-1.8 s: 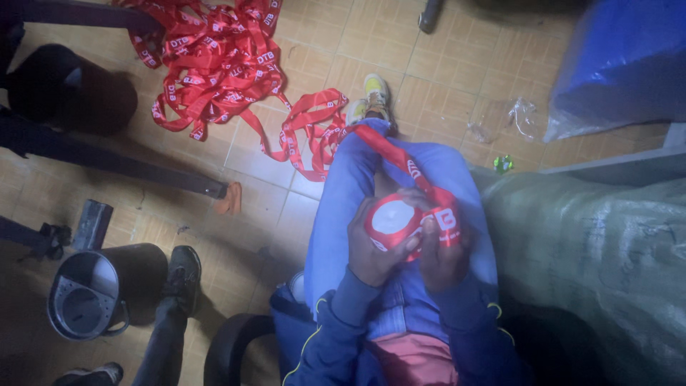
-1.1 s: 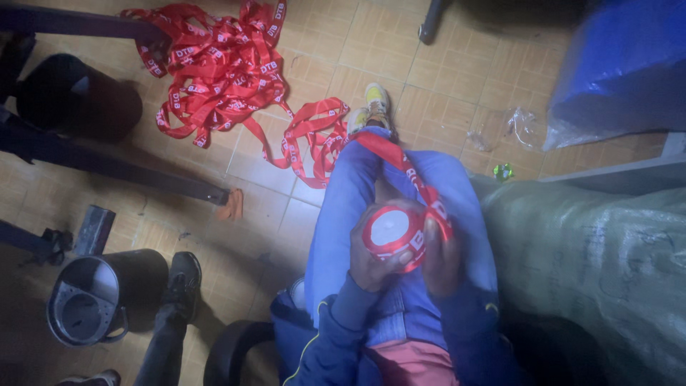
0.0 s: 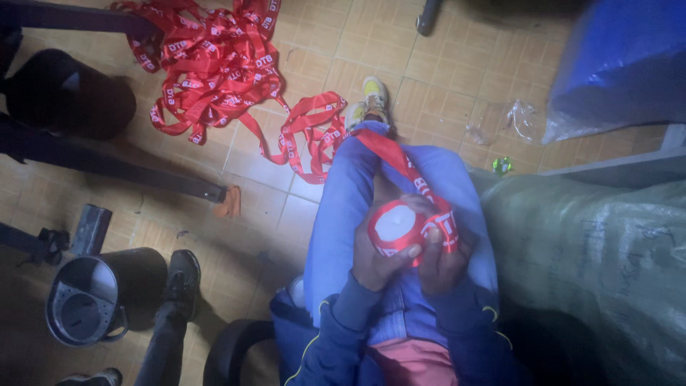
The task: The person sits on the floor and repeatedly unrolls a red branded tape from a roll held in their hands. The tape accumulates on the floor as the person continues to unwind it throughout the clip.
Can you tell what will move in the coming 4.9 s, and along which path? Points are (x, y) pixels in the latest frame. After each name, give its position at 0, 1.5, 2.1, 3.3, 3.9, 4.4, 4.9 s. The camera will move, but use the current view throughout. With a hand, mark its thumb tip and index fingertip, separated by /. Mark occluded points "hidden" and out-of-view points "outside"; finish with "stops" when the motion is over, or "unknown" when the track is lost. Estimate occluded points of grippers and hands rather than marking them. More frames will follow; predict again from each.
left hand: (419, 246)/(402, 202) (423, 251)/(397, 211) (426, 243)/(395, 209) (422, 249)/(397, 208) (411, 268)/(407, 208) (430, 242)/(394, 208) (415, 234)/(380, 206)
right hand: (429, 231)/(436, 220) (427, 225)/(415, 219) (436, 222)/(443, 223) (437, 226)/(430, 220) (423, 231)/(434, 210) (441, 227)/(437, 224) (430, 238)/(477, 175)

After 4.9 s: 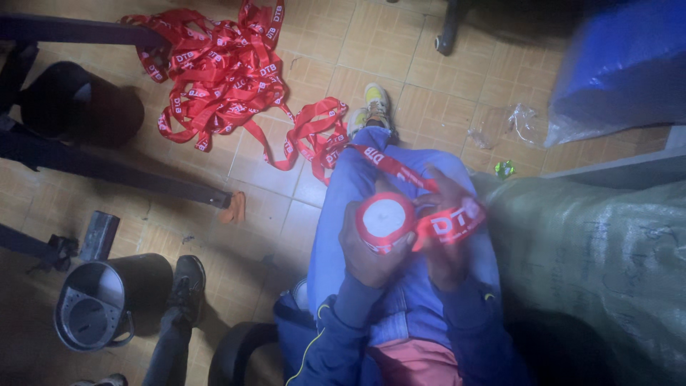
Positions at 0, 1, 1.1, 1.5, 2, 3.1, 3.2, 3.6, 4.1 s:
roll of red branded ribbon: (385, 221) (389, 231) (391, 232) (396, 222) (393, 232) (391, 230) (392, 235) (386, 222) (397, 220)
left hand: (412, 235)/(378, 208) (400, 242)/(388, 206) (402, 243)/(387, 205) (422, 239)/(389, 210) (401, 238)/(395, 208) (401, 249)/(393, 214) (401, 254)/(399, 210) (409, 239)/(389, 209) (423, 239)/(393, 207)
right hand: (426, 238)/(472, 176) (419, 222)/(428, 204) (415, 222)/(424, 206) (419, 226)/(424, 221) (429, 213)/(421, 201) (414, 207)/(405, 192) (424, 208)/(406, 201) (419, 223)/(417, 229) (433, 224)/(430, 220)

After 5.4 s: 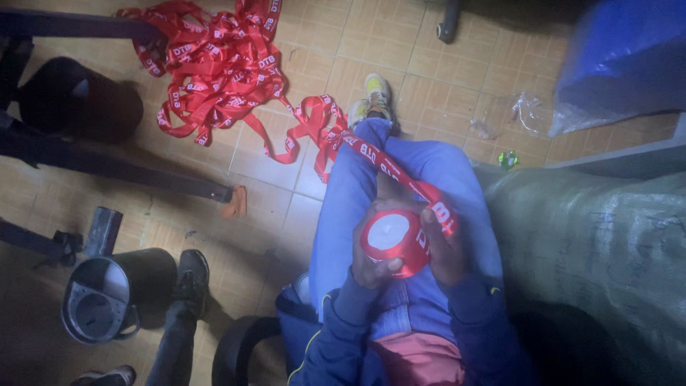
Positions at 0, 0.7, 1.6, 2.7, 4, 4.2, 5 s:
roll of red branded ribbon: (393, 238) (390, 230) (396, 236) (393, 221) (391, 236) (398, 244) (395, 242)
left hand: (405, 263)/(404, 212) (406, 250)/(392, 211) (414, 258)/(407, 211) (427, 240)/(393, 204) (422, 256)/(389, 209) (414, 266)/(396, 213) (418, 247)/(395, 204)
right hand: (425, 208)/(413, 196) (412, 211)/(401, 205) (429, 211)/(415, 222) (429, 214)/(423, 220) (419, 218)/(405, 213) (424, 215)/(406, 216) (433, 218)/(421, 230)

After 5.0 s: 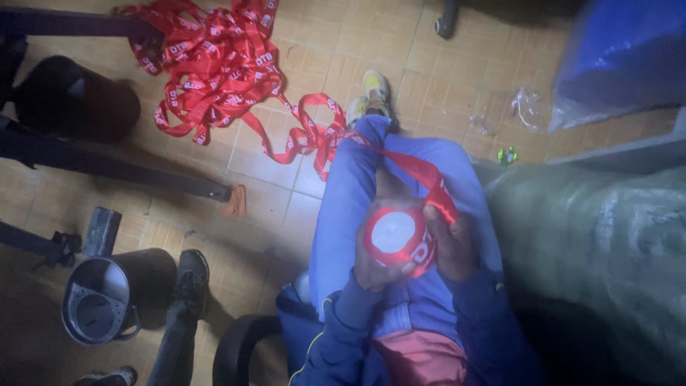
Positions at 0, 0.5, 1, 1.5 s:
roll of red branded ribbon: (397, 236) (393, 225) (397, 233) (405, 214)
left hand: (420, 240)/(397, 198) (415, 247)/(394, 207) (419, 256)/(405, 203) (436, 238)/(393, 199)
right hand: (435, 211)/(423, 224) (429, 204)/(423, 216) (433, 208)/(417, 221) (454, 211)/(456, 192)

